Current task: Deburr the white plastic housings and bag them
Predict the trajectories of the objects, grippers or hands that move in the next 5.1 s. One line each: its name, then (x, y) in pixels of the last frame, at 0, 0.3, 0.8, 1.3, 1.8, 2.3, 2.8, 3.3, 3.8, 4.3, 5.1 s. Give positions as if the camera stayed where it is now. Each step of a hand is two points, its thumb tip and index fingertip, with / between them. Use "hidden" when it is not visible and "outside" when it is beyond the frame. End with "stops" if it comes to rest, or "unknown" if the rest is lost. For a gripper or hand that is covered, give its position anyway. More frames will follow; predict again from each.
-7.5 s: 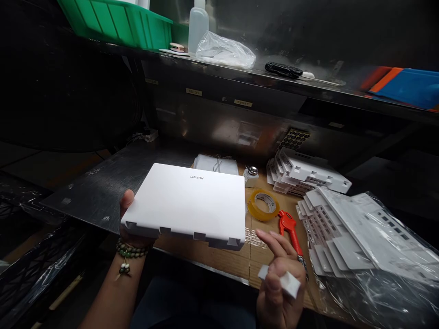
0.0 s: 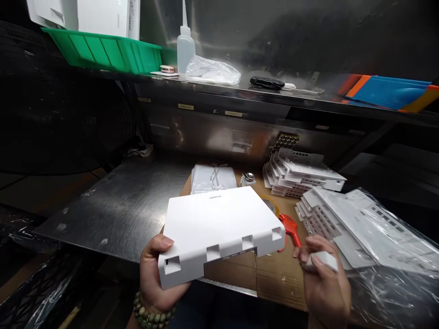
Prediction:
white plastic housing: (218, 228) (214, 228) (206, 230) (209, 224) (217, 236) (217, 235) (220, 235) (216, 238) (214, 240) (226, 241) (224, 241)
small folded white wipe: hidden (305, 282) (243, 247) (293, 241) (294, 243) (295, 241) (300, 251) (297, 253) (286, 258) (302, 257) (300, 261)
left hand: (175, 239)/(193, 203) (169, 240)/(185, 202) (166, 246)/(176, 206) (152, 247)/(164, 205) (135, 237)/(173, 224) (142, 232)/(179, 214) (145, 232)/(179, 218) (142, 243)/(175, 231) (172, 228)/(182, 221) (188, 252)/(199, 246) (183, 253)/(194, 245)

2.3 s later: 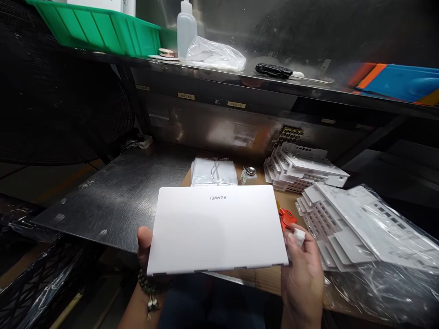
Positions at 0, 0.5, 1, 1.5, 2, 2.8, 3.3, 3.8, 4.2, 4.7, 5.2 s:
white plastic housing: (217, 228) (220, 228) (217, 232) (214, 233) (227, 235) (225, 235) (220, 231) (186, 210) (182, 203) (189, 205) (197, 210)
small folded white wipe: (297, 237) (301, 247) (297, 248) (287, 252) (303, 252) (302, 256) (292, 251) (267, 178) (255, 171) (255, 171) (233, 203)
left hand: (141, 224)/(179, 207) (143, 224)/(179, 211) (140, 235)/(175, 224) (171, 220)/(182, 214) (188, 246)/(200, 239) (183, 246)/(194, 238) (149, 218)/(163, 195) (156, 211)/(170, 206) (157, 209)/(170, 202) (162, 210)/(175, 206) (171, 217)/(177, 207)
right hand: (290, 232)/(290, 226) (285, 233)/(276, 228) (281, 241)/(272, 231) (269, 243)/(264, 239) (282, 244)/(278, 232) (281, 247)/(280, 241) (274, 243)/(270, 236) (264, 175)/(266, 173) (251, 170)/(254, 169) (253, 172)/(255, 167) (231, 203)/(229, 200)

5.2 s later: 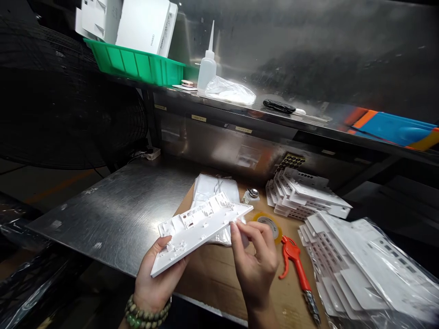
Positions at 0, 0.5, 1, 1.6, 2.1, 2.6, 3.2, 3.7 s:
white plastic housing: (199, 230) (201, 229) (194, 222) (200, 230) (201, 229) (196, 244) (192, 260) (206, 266)
small folded white wipe: (239, 228) (189, 256) (285, 229) (173, 302) (201, 278) (262, 250) (288, 242) (270, 223)
left hand: (172, 236)/(178, 224) (174, 238)/(184, 225) (174, 222)/(187, 211) (188, 241)/(193, 205) (180, 241)/(186, 209) unknown
right hand: (237, 228)/(236, 225) (192, 264)/(188, 260) (283, 235)/(289, 225) (192, 297)/(180, 296) (213, 283)/(206, 275) (264, 262)/(261, 250) (284, 245)/(284, 236) (270, 229)/(271, 221)

